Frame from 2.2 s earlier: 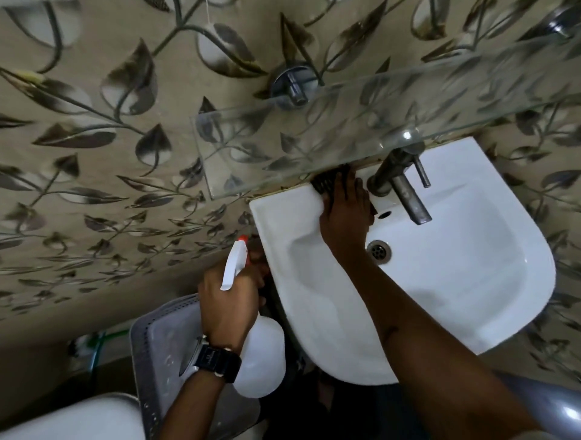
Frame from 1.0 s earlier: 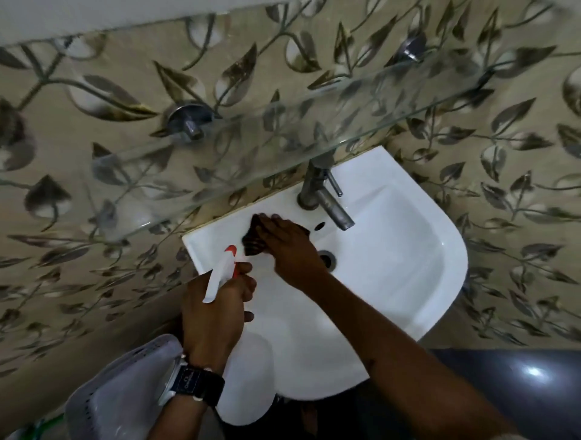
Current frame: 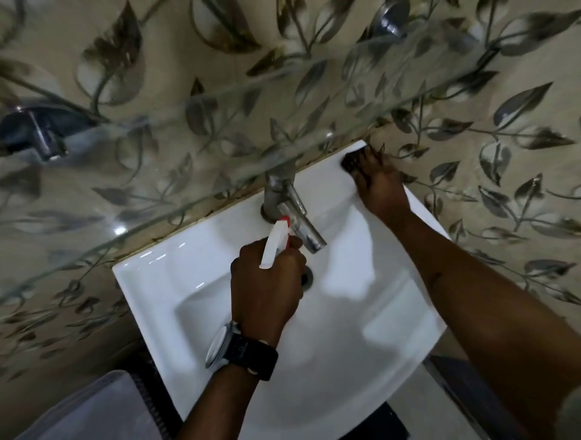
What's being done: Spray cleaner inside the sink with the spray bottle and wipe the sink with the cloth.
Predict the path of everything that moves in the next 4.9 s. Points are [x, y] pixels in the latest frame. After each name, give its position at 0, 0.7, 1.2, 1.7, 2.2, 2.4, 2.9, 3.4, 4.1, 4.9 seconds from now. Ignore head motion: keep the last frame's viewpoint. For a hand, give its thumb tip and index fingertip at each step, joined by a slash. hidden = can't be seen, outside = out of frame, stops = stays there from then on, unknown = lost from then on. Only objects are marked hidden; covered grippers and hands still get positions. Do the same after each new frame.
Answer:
white spray bottle with red nozzle: [277, 304] [285, 330] [299, 385] [328, 432] outside outside outside outside outside outside
dark brown striped cloth: [360, 163] [356, 165] [392, 205] [439, 258] [520, 298] [523, 307] [470, 329] [467, 363] [394, 395] [411, 226]
left hand: [298, 260]/[310, 251] [306, 282]/[317, 254] [331, 311]/[336, 319] [370, 364]/[365, 372] [400, 368]/[390, 362] [408, 367]/[395, 389] [387, 412]/[378, 424] outside outside outside
right hand: [359, 168]/[351, 157] [351, 169]/[350, 155] [394, 213]/[393, 192] [438, 261]/[427, 242] [551, 284]/[534, 264] [555, 293]/[537, 270] [489, 315]/[478, 291] [486, 347]/[476, 316] [403, 385]/[389, 349] [424, 227]/[413, 211]

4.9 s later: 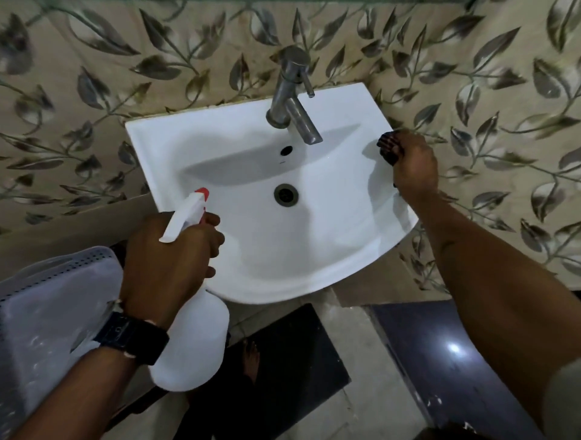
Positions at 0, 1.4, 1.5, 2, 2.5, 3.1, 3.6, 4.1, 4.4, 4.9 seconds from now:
white spray bottle with red nozzle: [191, 298] [113, 330] [109, 331] [84, 312] [139, 292] [243, 253] [245, 232] [247, 211] [237, 214] [185, 169]
dark brown striped cloth: [392, 150] [255, 292] [227, 293] [144, 168] [260, 278] [408, 185] [371, 121] [347, 109] [325, 112] [351, 145]
left hand: [211, 227]/[228, 211] [146, 253]/[161, 231] [133, 261]/[148, 213] [109, 241]/[116, 231] [151, 232]/[165, 213] [252, 210]/[270, 166] unknown
right hand: [402, 149]/[396, 138] [261, 333]/[254, 286] [230, 332]/[225, 284] [151, 189]/[151, 162] [250, 287]/[248, 267] [405, 194]/[407, 177] [374, 127]/[372, 117] [335, 107]/[335, 98] [302, 106]/[300, 99] [374, 105]/[358, 114]

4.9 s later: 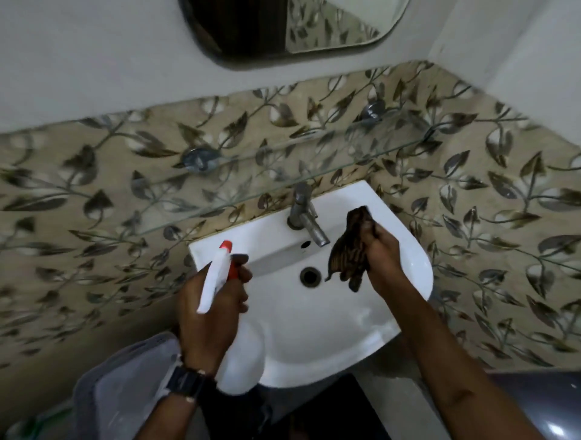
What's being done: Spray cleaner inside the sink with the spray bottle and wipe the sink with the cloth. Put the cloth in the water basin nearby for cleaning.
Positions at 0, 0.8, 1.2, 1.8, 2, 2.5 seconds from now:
white spray bottle with red nozzle: [232, 325] outside outside outside outside outside
dark brown striped cloth: [350, 249] [159, 395] [130, 397] [138, 385] [138, 385] [126, 394]
left hand: [241, 269]/[250, 247] outside outside [128, 433]/outside [114, 435]/outside [148, 422]/outside
right hand: [362, 220]/[353, 224] [151, 367]/[138, 364] [114, 398]/[111, 393] [144, 412]/[122, 394] [140, 416]/[121, 393] [131, 411]/[118, 387]

